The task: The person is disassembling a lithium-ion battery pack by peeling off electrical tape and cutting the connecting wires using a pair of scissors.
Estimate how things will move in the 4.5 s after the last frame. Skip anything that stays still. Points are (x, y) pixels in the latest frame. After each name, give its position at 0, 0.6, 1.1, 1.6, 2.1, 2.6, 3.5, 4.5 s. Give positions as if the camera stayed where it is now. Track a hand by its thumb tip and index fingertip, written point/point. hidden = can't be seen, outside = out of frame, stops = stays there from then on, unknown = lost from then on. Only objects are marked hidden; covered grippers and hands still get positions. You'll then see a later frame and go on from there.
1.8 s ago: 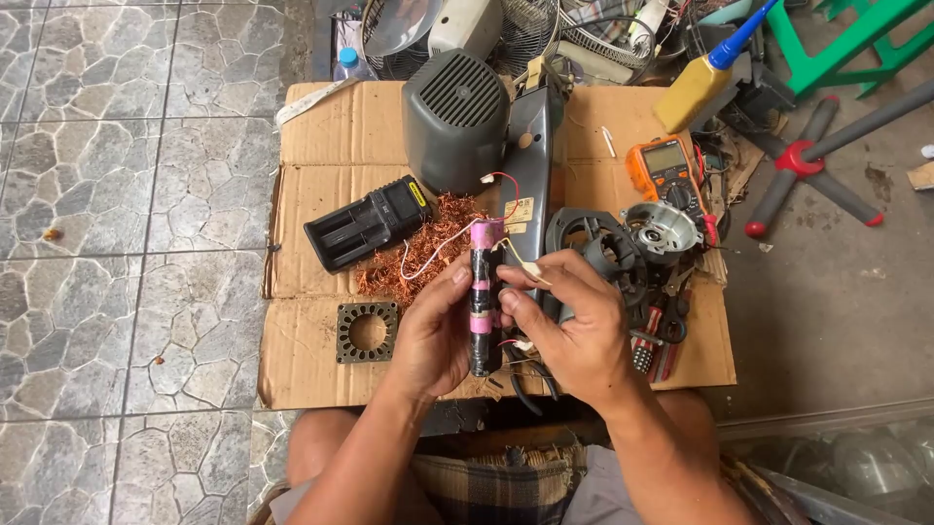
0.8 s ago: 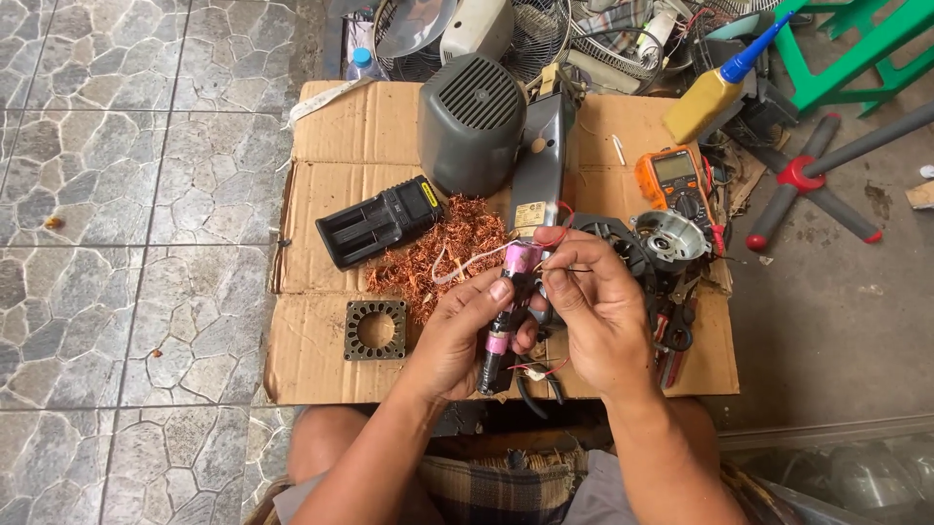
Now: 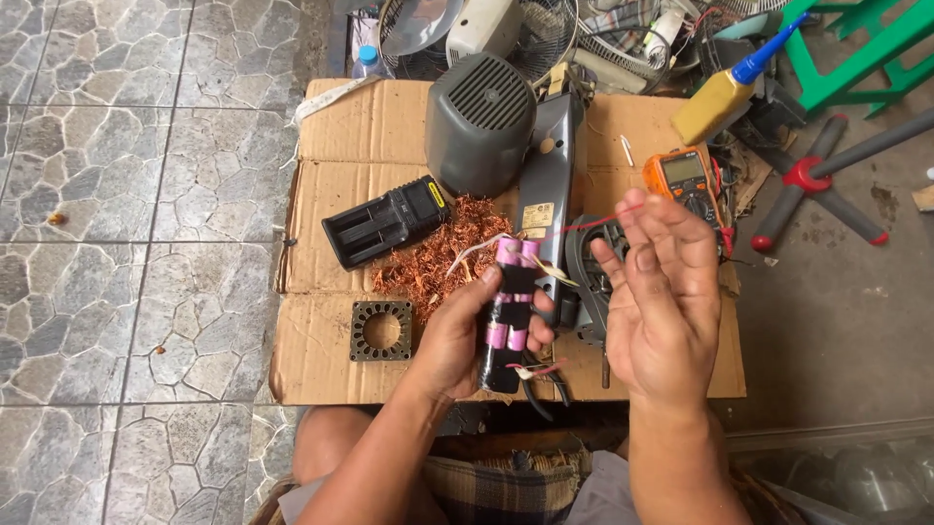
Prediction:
pink battery pack with wires: (509, 312) (497, 302) (504, 302) (507, 307) (499, 300) stops
left hand: (490, 272)/(535, 279) (471, 261)/(530, 249) (482, 264)/(509, 269) (494, 271)/(519, 274) (482, 259)/(516, 268) (484, 265)/(515, 271) (474, 259)/(511, 269) (500, 271)/(509, 249)
right hand: (640, 249)/(655, 208) (528, 310)/(513, 287) (514, 307)/(504, 288) (521, 302)/(518, 304) (529, 295)/(527, 290) (522, 298)/(514, 292) (528, 299)/(518, 288) (533, 327)/(534, 339)

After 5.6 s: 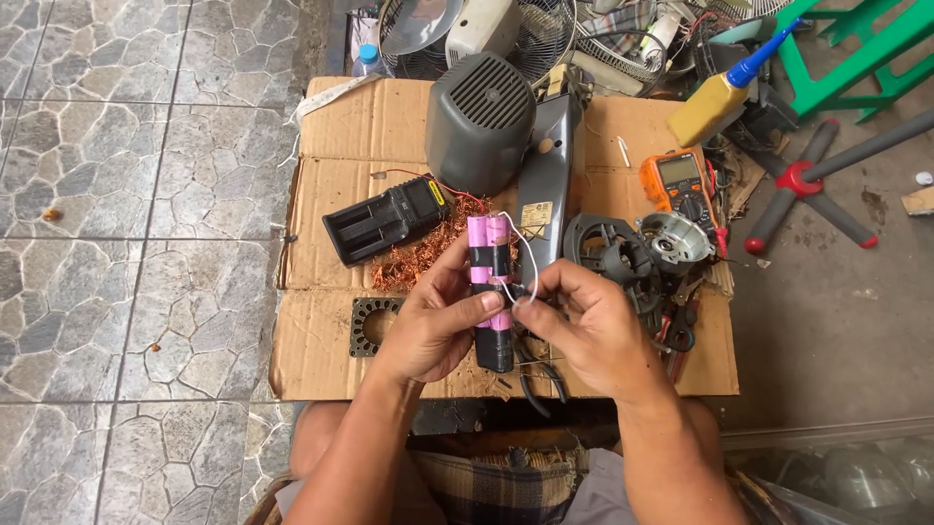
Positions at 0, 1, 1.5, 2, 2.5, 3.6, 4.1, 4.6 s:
pink battery pack with wires: (492, 292) (471, 276) (482, 270) (477, 266) (490, 278) (454, 268) (435, 264) (429, 268)
strip of black electrical tape: (514, 293) (497, 288) (512, 279) (509, 280) (526, 269) (507, 298) (575, 336) (511, 313)
left hand: (497, 306)/(488, 225) (479, 264)/(450, 206) (468, 275)/(450, 195) (489, 267)/(440, 225) (477, 270)/(485, 239) (471, 248)/(454, 229) (440, 241)/(434, 228) (422, 243)/(430, 220)
right hand: (518, 310)/(519, 308) (509, 300)/(511, 313) (536, 279)/(527, 285) (529, 290)/(519, 293) (571, 261)/(554, 267) (562, 314)/(547, 325) (591, 343)/(586, 340) (527, 320)/(519, 311)

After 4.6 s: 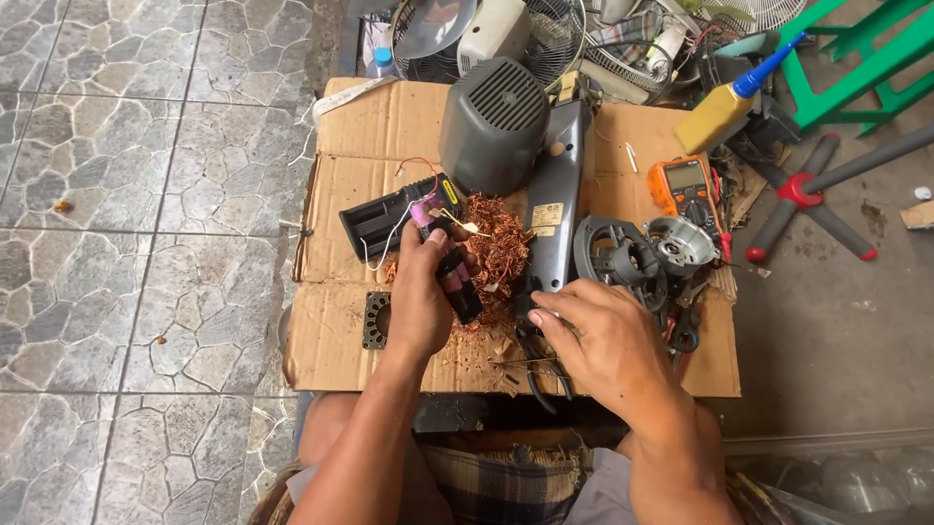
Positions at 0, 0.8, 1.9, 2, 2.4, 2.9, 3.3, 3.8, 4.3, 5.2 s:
pink battery pack with wires: (445, 260) (460, 259) (468, 236) (469, 235) (477, 236) (478, 235) (471, 232) (467, 239) stops
grey-handled scissors: (687, 325) (687, 325) (687, 325) (687, 325) (701, 321) (704, 321) (752, 333) (681, 376) (627, 364) (576, 348)
left hand: (440, 234)/(446, 212) (469, 228)/(473, 216) (481, 252)/(468, 200) (484, 253)/(471, 201) (490, 254)/(472, 200) (492, 253)/(472, 197) (487, 250)/(467, 196) (482, 253)/(466, 200) (483, 252)/(468, 202) (489, 259)/(471, 207)
right hand: (541, 312)/(533, 304) (707, 337)/(708, 330) (713, 316)/(726, 308) (717, 310)/(729, 305) (709, 308)/(725, 304) (702, 321)/(724, 302) (749, 330)/(766, 318) (672, 381)/(695, 355) (698, 364)/(606, 337) (586, 375)/(597, 327)

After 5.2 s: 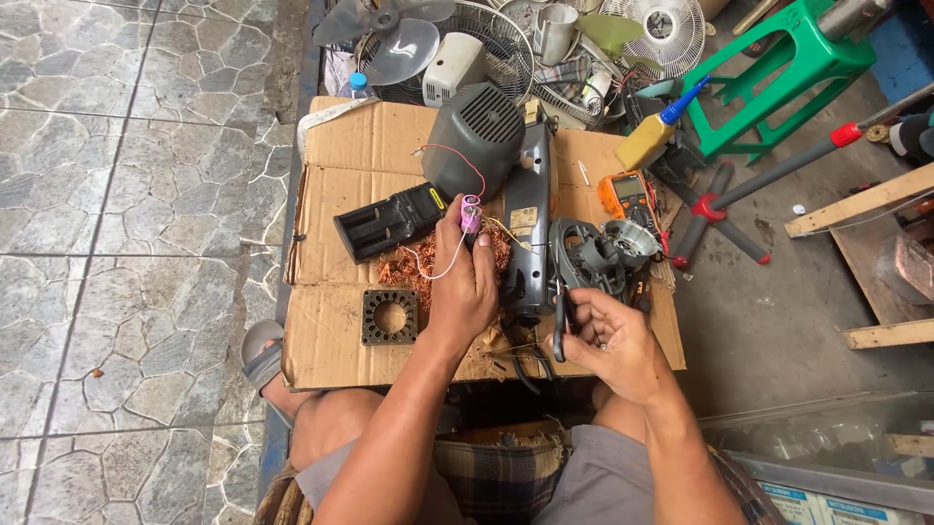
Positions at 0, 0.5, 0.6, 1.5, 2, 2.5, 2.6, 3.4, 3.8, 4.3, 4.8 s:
pink battery pack with wires: (470, 225) (476, 227) (476, 227) (472, 255) (484, 265) (491, 270) (489, 266) (504, 274) (526, 270) (490, 266) (494, 265)
grey-handled scissors: (560, 306) (556, 299) (557, 299) (643, 318) (635, 312) (630, 297) stops
left hand: (485, 238)/(466, 197) (490, 241)/(471, 196) (489, 242)/(471, 196) (456, 229)/(469, 213) (457, 238)/(497, 214) (465, 252)/(508, 219) (463, 251)/(501, 217) (496, 256)/(496, 228) (523, 275)/(521, 237) (480, 246)/(490, 226) (484, 258)/(485, 222)
right hand: (561, 342)/(565, 303) (562, 332)/(560, 301) (563, 330)/(560, 303) (644, 333)/(654, 325) (649, 328)/(648, 317) (534, 266)/(526, 252) (526, 262)/(517, 248) (536, 270)/(537, 251) (551, 250)/(552, 234) (538, 275)/(540, 266) (554, 262)/(534, 247)

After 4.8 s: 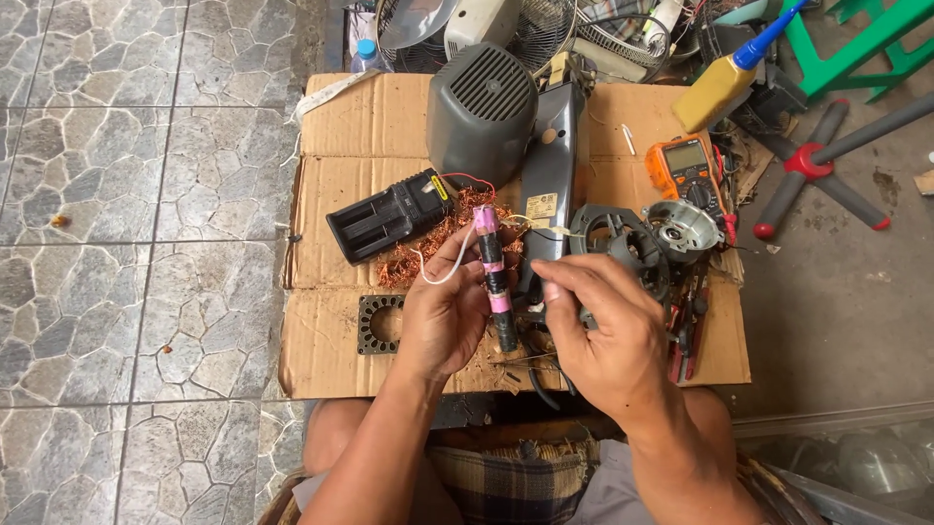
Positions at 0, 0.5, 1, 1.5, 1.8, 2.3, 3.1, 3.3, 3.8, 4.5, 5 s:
pink battery pack with wires: (495, 277) (512, 280) (485, 266) (499, 268) (501, 262) (522, 275) (511, 277) (513, 277) (505, 264) stops
left hand: (478, 272)/(487, 219) (507, 284)/(502, 227) (480, 254)/(475, 216) (476, 254)/(471, 224) (500, 271)/(480, 216) (534, 290)/(512, 240) (534, 285)/(496, 236) (538, 285)/(499, 238) (476, 262)/(476, 251) (473, 265)/(481, 265) (474, 265)/(485, 265)
right hand: (559, 286)/(529, 267) (538, 275)/(530, 286) (585, 264)/(571, 271) (512, 298)/(510, 265) (519, 293)/(518, 259) (541, 267)/(545, 261) (530, 273)/(519, 250) (529, 272)/(515, 250) (512, 298)/(512, 234) stops

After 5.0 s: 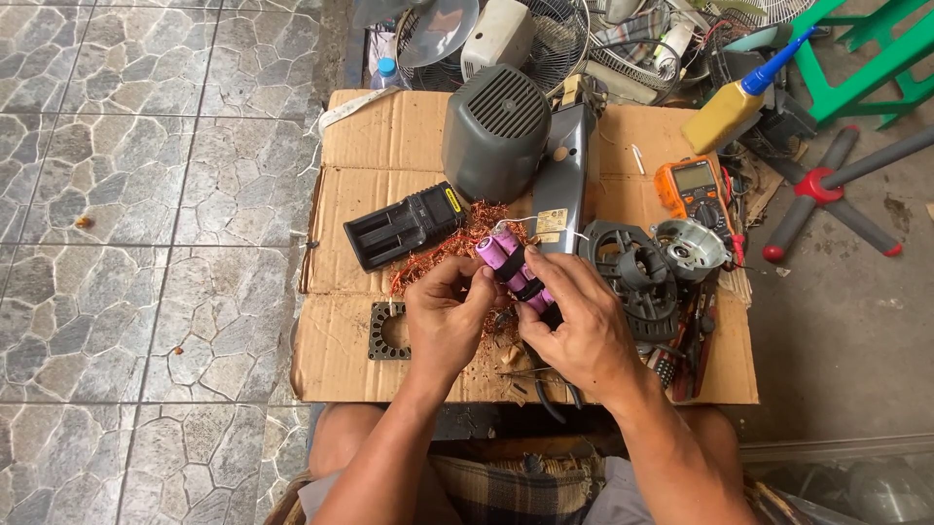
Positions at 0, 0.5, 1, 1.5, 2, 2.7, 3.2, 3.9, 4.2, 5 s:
pink battery pack with wires: (517, 276) (517, 276) (515, 276) (520, 268) (507, 271) (507, 272) (498, 274) (518, 266) stops
left hand: (488, 275)/(499, 275) (489, 273)/(499, 277) (486, 269)/(498, 272) (492, 263)/(494, 259) (481, 261)/(484, 265) (479, 265)/(480, 266) (474, 277)/(481, 279) (488, 262)/(491, 262) (487, 265)/(491, 270) (517, 273)/(504, 261)
right hand: (528, 303)/(523, 250) (527, 305)/(521, 251) (524, 306)/(521, 247) (522, 295)/(527, 244) (513, 296)/(517, 247) (516, 295)/(518, 249) (507, 298)/(507, 254) (519, 293)/(534, 240) (507, 296)/(528, 245) (506, 308)/(535, 257)

